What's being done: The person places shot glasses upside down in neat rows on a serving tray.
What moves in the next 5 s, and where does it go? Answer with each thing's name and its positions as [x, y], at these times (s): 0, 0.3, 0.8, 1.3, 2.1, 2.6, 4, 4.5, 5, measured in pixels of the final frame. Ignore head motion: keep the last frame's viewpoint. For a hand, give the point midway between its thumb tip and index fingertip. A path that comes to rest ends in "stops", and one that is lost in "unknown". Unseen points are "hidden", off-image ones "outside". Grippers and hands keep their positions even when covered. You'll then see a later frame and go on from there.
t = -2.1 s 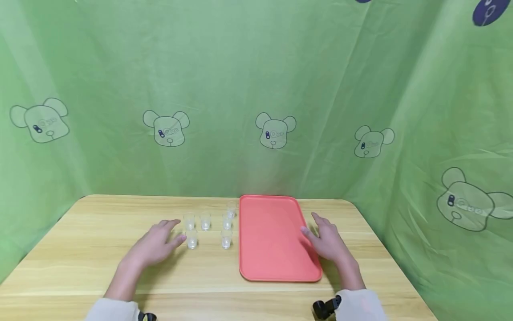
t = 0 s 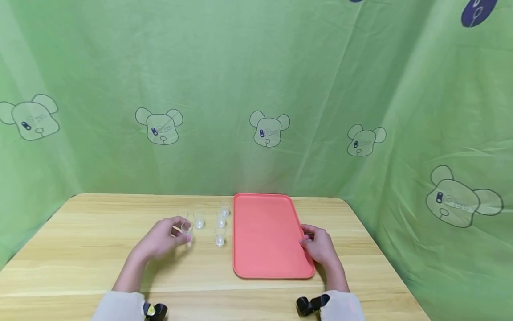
clear shot glass: [187, 233] [193, 229] [218, 215] [244, 204] [271, 205] [274, 210] [274, 212] [275, 213] [279, 215]
left hand: [205, 231] [210, 226] [236, 214] [263, 204] [289, 207] [290, 211] stops

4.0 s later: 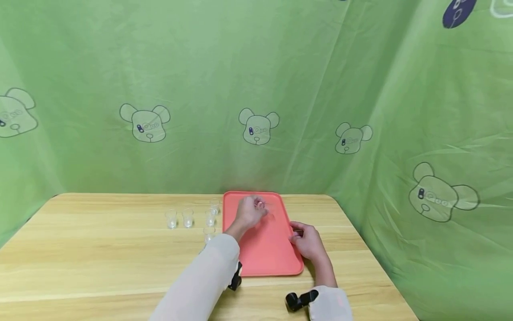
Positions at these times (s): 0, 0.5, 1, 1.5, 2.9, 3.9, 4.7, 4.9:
clear shot glass: [264, 210] [265, 210] [269, 213] [272, 215] stops

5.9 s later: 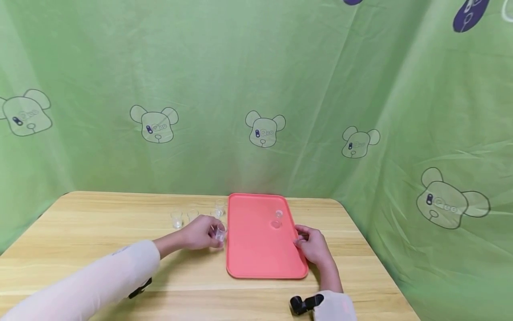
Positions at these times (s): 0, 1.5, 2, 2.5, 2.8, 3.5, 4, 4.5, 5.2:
clear shot glass: [220, 235] [248, 223] [255, 223] [259, 217] [263, 215] stops
left hand: [236, 238] [262, 224] [267, 218] [273, 213] [278, 211] stops

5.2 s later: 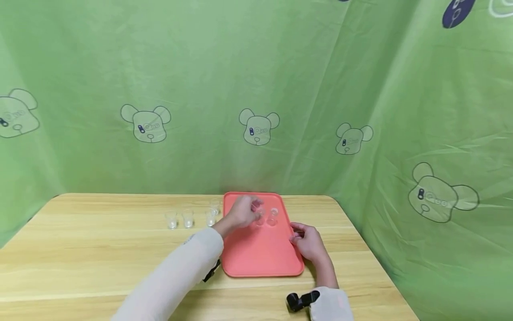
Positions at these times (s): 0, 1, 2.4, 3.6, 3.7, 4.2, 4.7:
clear shot glass: [172, 220] [172, 220] [172, 220] [171, 218] [171, 218] [171, 217] [167, 207]
left hand: [275, 208] [249, 206] [193, 206] [189, 219] [188, 221] [187, 221] [184, 210]

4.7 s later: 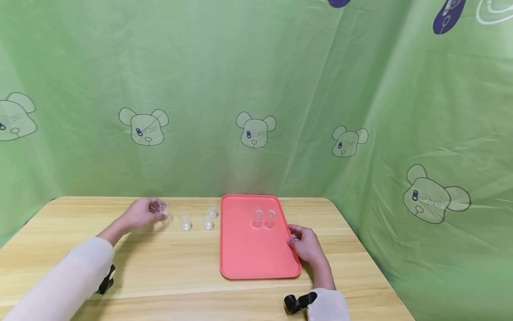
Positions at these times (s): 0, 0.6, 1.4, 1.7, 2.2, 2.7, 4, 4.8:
clear shot glass: [164, 210] [172, 194] [201, 186] [215, 189] [230, 196] [241, 202] [240, 215] [243, 218]
left hand: [181, 212] [188, 199] [214, 191] [226, 194] [241, 199] [250, 204] [256, 209] [258, 213]

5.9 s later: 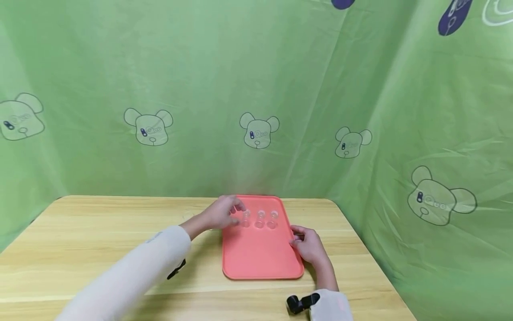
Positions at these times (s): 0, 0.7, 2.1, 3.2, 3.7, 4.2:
clear shot glass: hidden hidden [189, 220] [189, 220] [188, 216] [197, 203]
left hand: [254, 215] [227, 219] [206, 217] [206, 224] [206, 218] [214, 208]

